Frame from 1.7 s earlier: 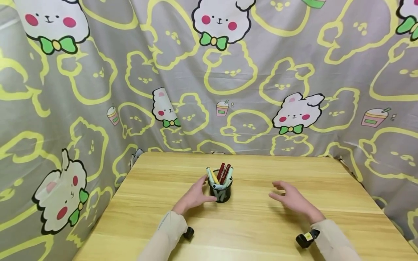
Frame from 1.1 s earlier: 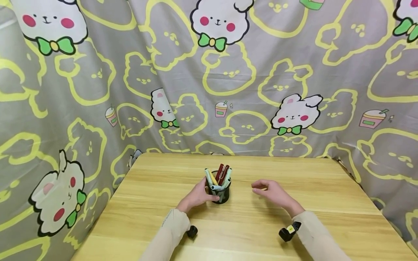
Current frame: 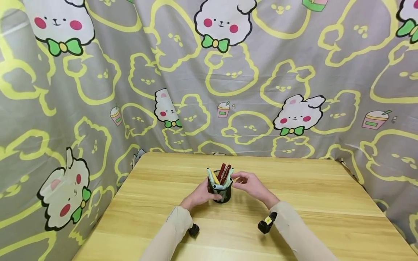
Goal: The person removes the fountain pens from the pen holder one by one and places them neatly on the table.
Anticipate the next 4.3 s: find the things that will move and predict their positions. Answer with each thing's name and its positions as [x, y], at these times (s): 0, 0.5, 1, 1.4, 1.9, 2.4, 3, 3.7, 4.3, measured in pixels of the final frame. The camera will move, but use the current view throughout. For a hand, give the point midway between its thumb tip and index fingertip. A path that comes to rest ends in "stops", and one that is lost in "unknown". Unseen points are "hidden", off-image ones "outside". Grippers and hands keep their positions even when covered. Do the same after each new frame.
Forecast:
light green fountain pen: [227, 185] [227, 185] [226, 186] [227, 184] [228, 182] [229, 179] [235, 169] [250, 166] [257, 180]
right hand: [232, 182] [229, 184] [227, 185] [228, 184] [230, 181] [233, 175] [242, 163] [258, 156] [259, 166]

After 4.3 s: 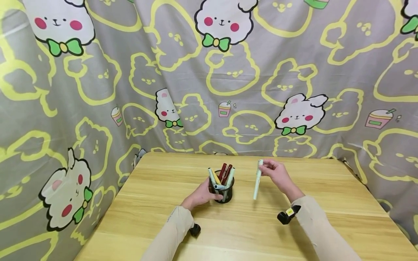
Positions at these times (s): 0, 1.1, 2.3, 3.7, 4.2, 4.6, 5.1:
light green fountain pen: [258, 180] [256, 192] [253, 195] stops
right hand: [260, 166] [255, 177] [252, 182] [247, 175] [238, 169] [235, 170] [233, 173]

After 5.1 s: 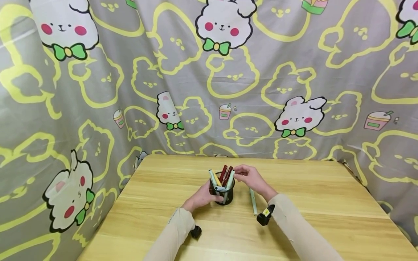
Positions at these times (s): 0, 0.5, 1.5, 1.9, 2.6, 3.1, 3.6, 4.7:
light green fountain pen: [229, 183] [228, 184] [229, 183] [232, 180] [238, 173] [249, 169] [260, 174] [268, 189]
right hand: [234, 174] [230, 176] [231, 175] [234, 170] [245, 161] [257, 156] [266, 159] [270, 172]

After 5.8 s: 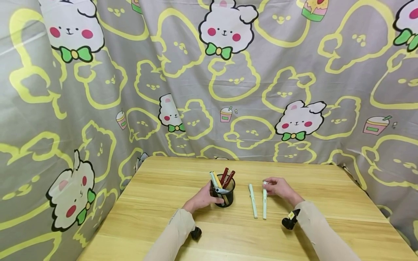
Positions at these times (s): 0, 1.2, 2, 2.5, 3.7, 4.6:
light green fountain pen: [265, 201] [260, 202] [256, 203] stops
right hand: [264, 185] [260, 187] [260, 189] [259, 187] [232, 187] [221, 191]

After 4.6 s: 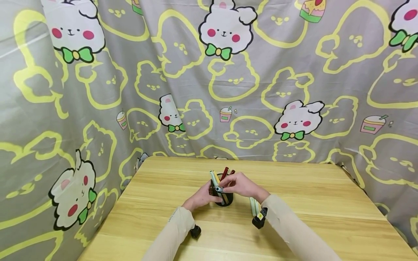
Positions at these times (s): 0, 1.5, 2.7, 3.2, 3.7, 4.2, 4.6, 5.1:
light blue fountain pen: [222, 190] [225, 188] [235, 178] [238, 173] [246, 171] [256, 174] [264, 181] [268, 191]
right hand: [221, 190] [225, 188] [240, 168] [246, 161] [257, 157] [266, 159] [269, 165] [271, 174]

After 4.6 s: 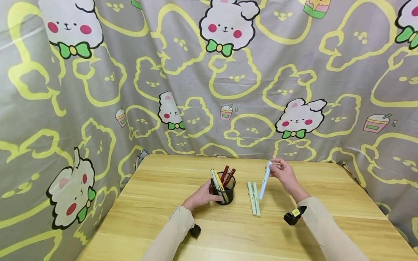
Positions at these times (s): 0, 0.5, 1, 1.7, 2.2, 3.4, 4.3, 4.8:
light blue fountain pen: [265, 181] [269, 190] [269, 195] [266, 197] [265, 198] [264, 198] stops
right hand: [270, 164] [272, 173] [270, 179] [266, 183] [264, 183] [262, 183] [263, 184] [262, 180]

